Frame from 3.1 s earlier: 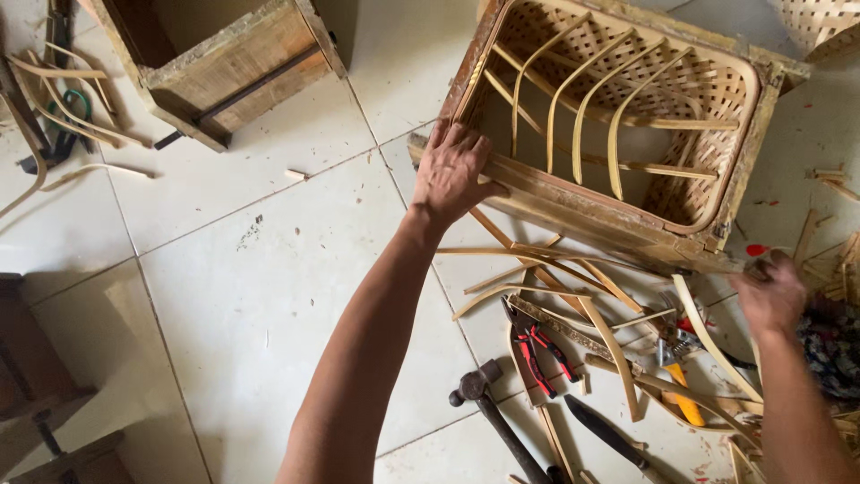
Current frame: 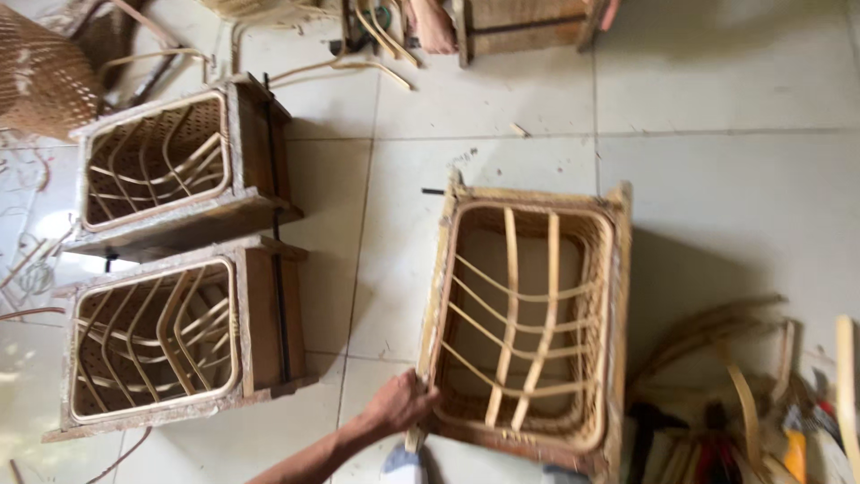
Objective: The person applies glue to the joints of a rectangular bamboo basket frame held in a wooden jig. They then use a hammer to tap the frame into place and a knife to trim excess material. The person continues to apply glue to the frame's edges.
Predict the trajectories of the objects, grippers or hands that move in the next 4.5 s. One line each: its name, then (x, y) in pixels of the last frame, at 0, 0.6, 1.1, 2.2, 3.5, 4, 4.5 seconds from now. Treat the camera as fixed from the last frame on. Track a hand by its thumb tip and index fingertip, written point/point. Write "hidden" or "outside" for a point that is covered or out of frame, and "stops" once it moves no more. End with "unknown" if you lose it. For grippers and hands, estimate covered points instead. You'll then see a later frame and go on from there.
wooden jig holding a woven bamboo basket: (524, 323) (521, 313) (528, 320) (553, 299) (551, 304) (536, 314) (537, 335)
dark ball-peen hammer: (642, 441) (628, 464) (646, 468) (549, 451) (438, 343) (449, 254) (465, 220)
left hand: (432, 402)/(433, 394) (460, 415)/(459, 373) (482, 445)/(477, 409) (442, 382)/(439, 362) (428, 377)/(439, 366) (450, 347)/(445, 325) (457, 321)/(450, 302)

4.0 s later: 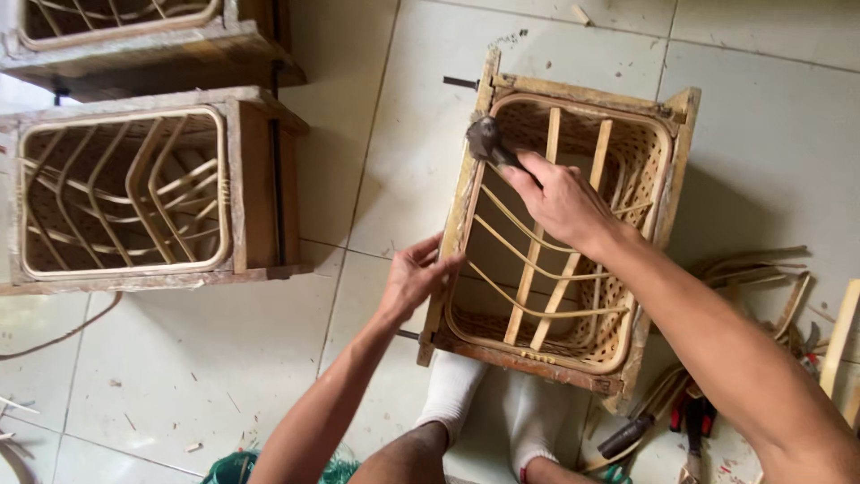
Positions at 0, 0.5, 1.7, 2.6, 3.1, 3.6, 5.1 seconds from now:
wooden jig holding a woven bamboo basket: (564, 231) (559, 254) (573, 268) (560, 243) (563, 224) (566, 227) (587, 219)
dark ball-peen hammer: (505, 157) (532, 111) (608, 123) (725, 272) (711, 408) (707, 348) (680, 407)
left hand: (462, 258)/(453, 231) (471, 230)/(462, 205) (498, 403)/(502, 368) (451, 308)/(435, 276) (460, 304)/(454, 274) (465, 302)/(456, 274) (492, 324)/(469, 283)
right hand: (515, 173)/(513, 179) (539, 130)/(528, 141) (610, 135)/(596, 146) (721, 291)/(705, 272) (697, 423)/(699, 392) (699, 367)/(692, 345) (686, 435)/(683, 409)

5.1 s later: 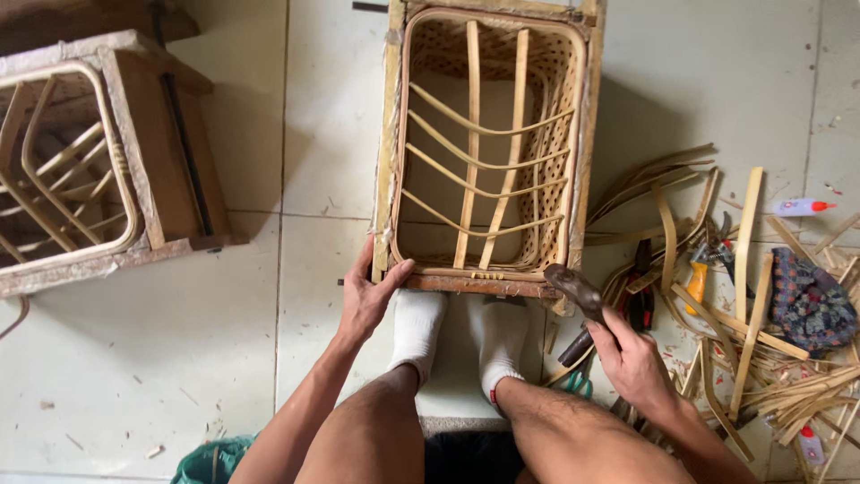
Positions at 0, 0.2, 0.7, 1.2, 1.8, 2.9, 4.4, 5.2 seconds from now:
wooden jig holding a woven bamboo basket: (488, 145) (485, 146) (474, 150) (467, 149) (493, 165) (484, 166) (467, 162) (462, 157)
dark ball-peen hammer: (591, 308) (551, 309) (377, 287) (380, 256) (583, 363) (548, 338) stops
red and black handled pliers: (640, 289) (640, 289) (640, 289) (640, 289) (640, 289) (640, 289) (474, 95) (446, 73)
left hand: (411, 265)/(386, 230) (400, 265)/(380, 234) (330, 258)/(367, 240) (334, 254)/(369, 236) (448, 297)/(432, 266) (380, 234)/(370, 211) (390, 66)/(375, 50) (390, 72)/(374, 54)
right hand: (599, 332)/(596, 310) (566, 329)/(563, 300) (414, 297)/(396, 264) (408, 261)/(399, 233) (571, 361)/(576, 348) (577, 352)/(595, 341) (503, 130)/(487, 108) (467, 88)/(456, 90)

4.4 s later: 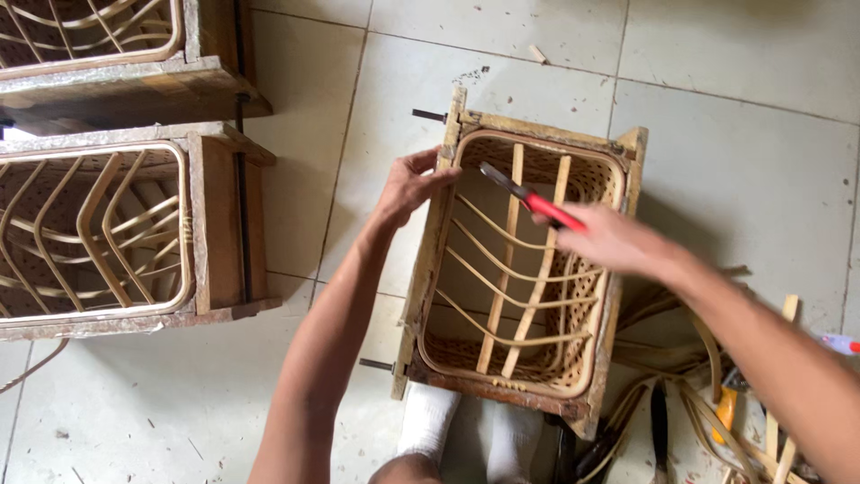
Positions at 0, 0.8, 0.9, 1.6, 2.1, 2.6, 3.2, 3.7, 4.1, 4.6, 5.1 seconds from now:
wooden jig holding a woven bamboo basket: (521, 266) (519, 265) (518, 265) (542, 266) (542, 266) (542, 266) (500, 259) stops
red and black handled pliers: (535, 203) (507, 178) (505, 175) (681, 378) (649, 402) stops
small white glue bottle with red nozzle: (840, 344) (840, 344) (840, 344) (840, 344) (840, 344) outside (540, 149) (530, 141) (529, 141) (568, 144) (585, 144)
left hand: (458, 171)/(443, 150) (458, 178)/(442, 154) (457, 175)/(440, 152) (423, 364)/(409, 325) (459, 394)/(461, 354) (445, 366)/(447, 334) (447, 164)/(427, 136) stops
right hand: (564, 250)/(548, 222) (532, 205)/(519, 200) (528, 203)/(525, 204) (676, 384)/(683, 401) (807, 347)/(824, 355) outside (536, 174)/(549, 136) (532, 162)/(537, 126) (533, 159)/(536, 126) (567, 163)/(572, 131) (586, 157)/(590, 132)

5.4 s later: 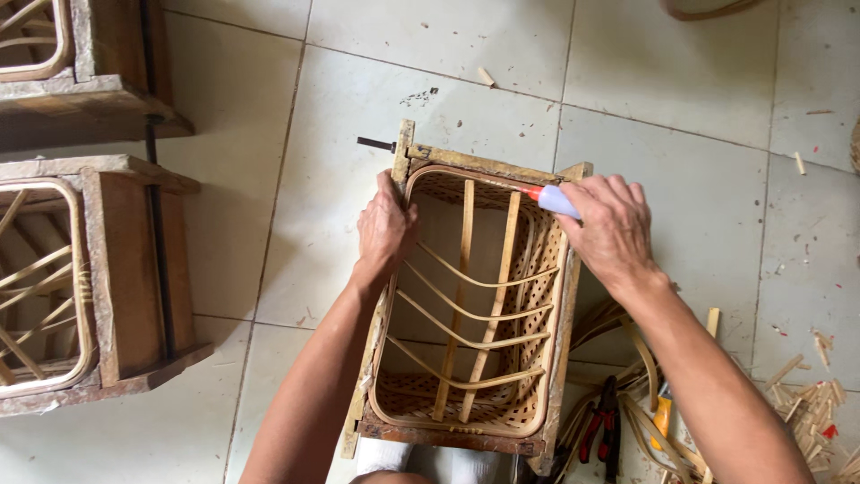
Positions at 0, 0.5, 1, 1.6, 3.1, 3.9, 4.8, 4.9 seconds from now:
wooden jig holding a woven bamboo basket: (468, 298) (472, 299) (476, 304) (483, 297) (489, 289) (508, 297) stops
small white glue bottle with red nozzle: (555, 200) (598, 209) (596, 213) (589, 288) (586, 360) (584, 395) (585, 459) (592, 453)
left hand: (408, 204)/(389, 180) (411, 204)/(391, 176) (414, 207)/(393, 176) (415, 203)/(398, 184) (420, 201)/(403, 182) (405, 361)/(386, 327) (419, 427)/(387, 375) (425, 429)/(386, 374)
right hand: (560, 213)/(565, 187) (598, 226)/(607, 199) (601, 221)/(606, 207) (600, 289)/(583, 292) (598, 361)/(581, 368) (601, 401)/(581, 402) (583, 479)/(588, 458) (587, 476)/(604, 443)

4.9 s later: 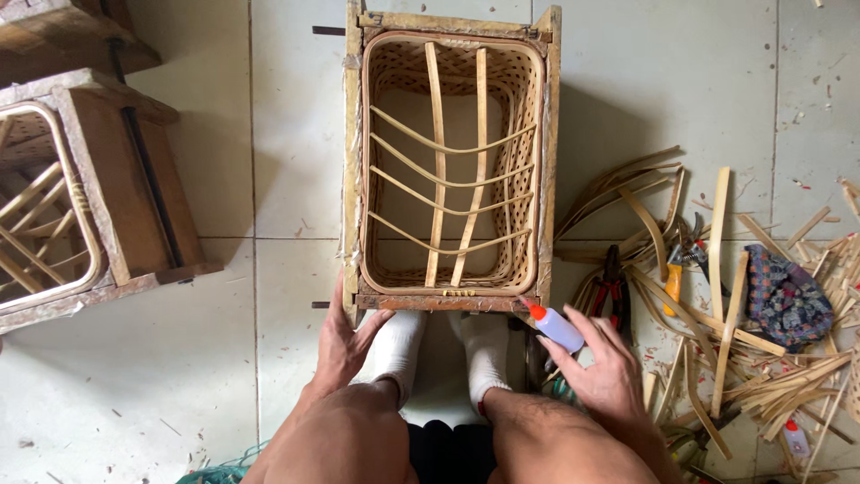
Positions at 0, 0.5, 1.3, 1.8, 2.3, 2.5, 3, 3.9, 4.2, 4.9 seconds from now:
wooden jig holding a woven bamboo basket: (453, 164) (458, 164) (458, 167) (459, 167) (456, 159) (456, 160) (458, 166) (453, 174) (455, 179) (463, 184)
small white glue bottle with red nozzle: (556, 328) (545, 317) (523, 311) (496, 311) (475, 308) (453, 308) (439, 253) (369, 213) (387, 172) (391, 135)
left hand: (388, 314)/(347, 267) (390, 313)/(342, 265) (393, 315)/(345, 266) (394, 318)/(347, 269) (394, 318)/(345, 268) (395, 318)/(346, 269) (388, 312)/(347, 267) (363, 298)/(342, 273) (367, 301)/(344, 276) (370, 302)/(347, 275)
right hand: (547, 346)/(566, 315) (550, 335)/(555, 302) (528, 327)/(523, 294) (502, 326)/(497, 294) (482, 326)/(475, 294) (462, 325)/(456, 296) (454, 265)/(439, 239) (377, 198)/(363, 189) (398, 155)/(380, 153) (398, 115)/(387, 113)

